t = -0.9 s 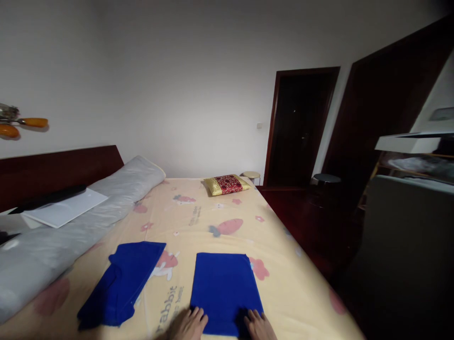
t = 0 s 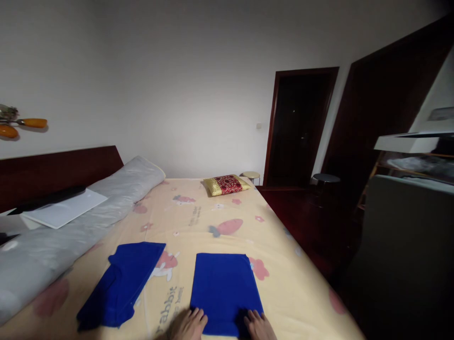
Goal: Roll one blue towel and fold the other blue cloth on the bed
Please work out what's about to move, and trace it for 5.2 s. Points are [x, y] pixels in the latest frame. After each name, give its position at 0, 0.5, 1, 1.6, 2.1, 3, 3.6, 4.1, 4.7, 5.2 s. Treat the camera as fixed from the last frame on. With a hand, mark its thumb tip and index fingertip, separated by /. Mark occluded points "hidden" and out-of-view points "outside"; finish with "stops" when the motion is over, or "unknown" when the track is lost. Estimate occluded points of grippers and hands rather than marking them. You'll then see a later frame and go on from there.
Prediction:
left hand: [195, 337]/[207, 318] [196, 336]/[207, 319] [195, 336]/[206, 318] [196, 336]/[207, 319] [188, 332]/[199, 325] unknown
right hand: [254, 326]/[242, 320] [253, 325]/[242, 320] [253, 328]/[242, 319] [253, 328]/[242, 319] [258, 327]/[250, 317] [260, 334]/[254, 322] [236, 339]/[227, 331] [258, 330]/[248, 311] [252, 335]/[242, 313] [245, 325]/[243, 307]

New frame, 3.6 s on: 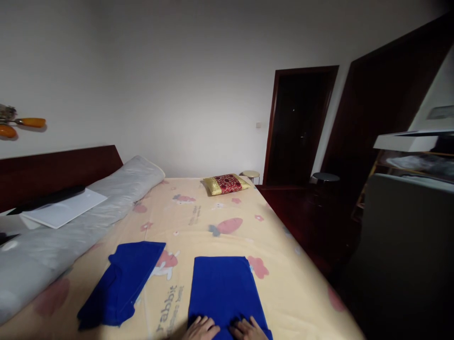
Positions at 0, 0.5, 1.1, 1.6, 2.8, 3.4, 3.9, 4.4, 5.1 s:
left hand: outside/[222, 332] [195, 331]/[199, 319] [195, 335]/[207, 314] [197, 317]/[204, 306] outside/[218, 322] outside/[212, 324] [200, 336]/[208, 324] [205, 327]/[213, 311] [199, 336]/[215, 320]
right hand: [236, 338]/[227, 329] [258, 328]/[248, 310] [252, 333]/[242, 312] [245, 323]/[243, 306] [247, 323]/[246, 305] [245, 339]/[238, 324] outside/[240, 322] [241, 330]/[237, 308] [246, 331]/[236, 322]

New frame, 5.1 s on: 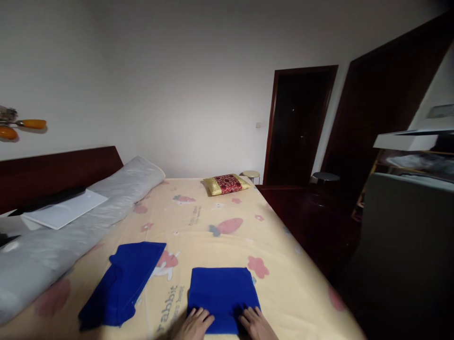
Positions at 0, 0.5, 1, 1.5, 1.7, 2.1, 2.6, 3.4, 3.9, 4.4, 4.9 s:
blue towel: [223, 300] [221, 306] stops
left hand: [200, 336]/[216, 320] [198, 338]/[211, 323] outside/[222, 319] [194, 336]/[205, 310] [210, 335]/[220, 322] [203, 331]/[215, 318] [198, 338]/[210, 314] [201, 332]/[212, 314] [204, 331]/[206, 310] [199, 334]/[213, 308] [195, 327]/[211, 312]
right hand: [247, 330]/[237, 322] [243, 338]/[235, 319] [244, 333]/[235, 313] [246, 325]/[239, 309] [237, 336]/[235, 327] [244, 327]/[236, 318] [242, 337]/[236, 318] [237, 335]/[232, 314] [241, 327]/[241, 308] [244, 329]/[237, 315] [247, 319]/[238, 312]

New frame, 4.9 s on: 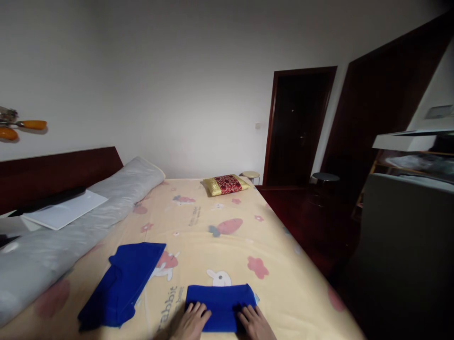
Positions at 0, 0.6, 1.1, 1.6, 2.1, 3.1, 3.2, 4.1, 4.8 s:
blue towel: [221, 308] [221, 319] [221, 318] [221, 312] stops
left hand: [195, 328]/[211, 313] outside/[217, 321] outside/[211, 315] [199, 322]/[207, 305] [196, 332]/[209, 309] [190, 325]/[205, 304] [191, 325]/[205, 304] [195, 325]/[205, 303] [195, 325]/[205, 303]
right hand: [247, 320]/[237, 313] [243, 339]/[233, 323] [247, 333]/[236, 313] [250, 324]/[239, 305] [244, 319]/[239, 313] [245, 314]/[239, 307] stops

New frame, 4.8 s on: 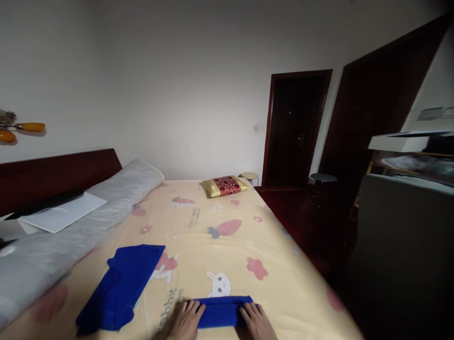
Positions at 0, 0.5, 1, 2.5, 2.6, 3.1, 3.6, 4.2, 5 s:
right hand: [244, 316]/[239, 308] [246, 318]/[239, 308] [245, 316]/[240, 307] [249, 317]/[242, 302] [249, 316]/[243, 303] [249, 318]/[241, 303] [249, 319]/[241, 303] [249, 319]/[242, 304] [252, 321]/[242, 304]

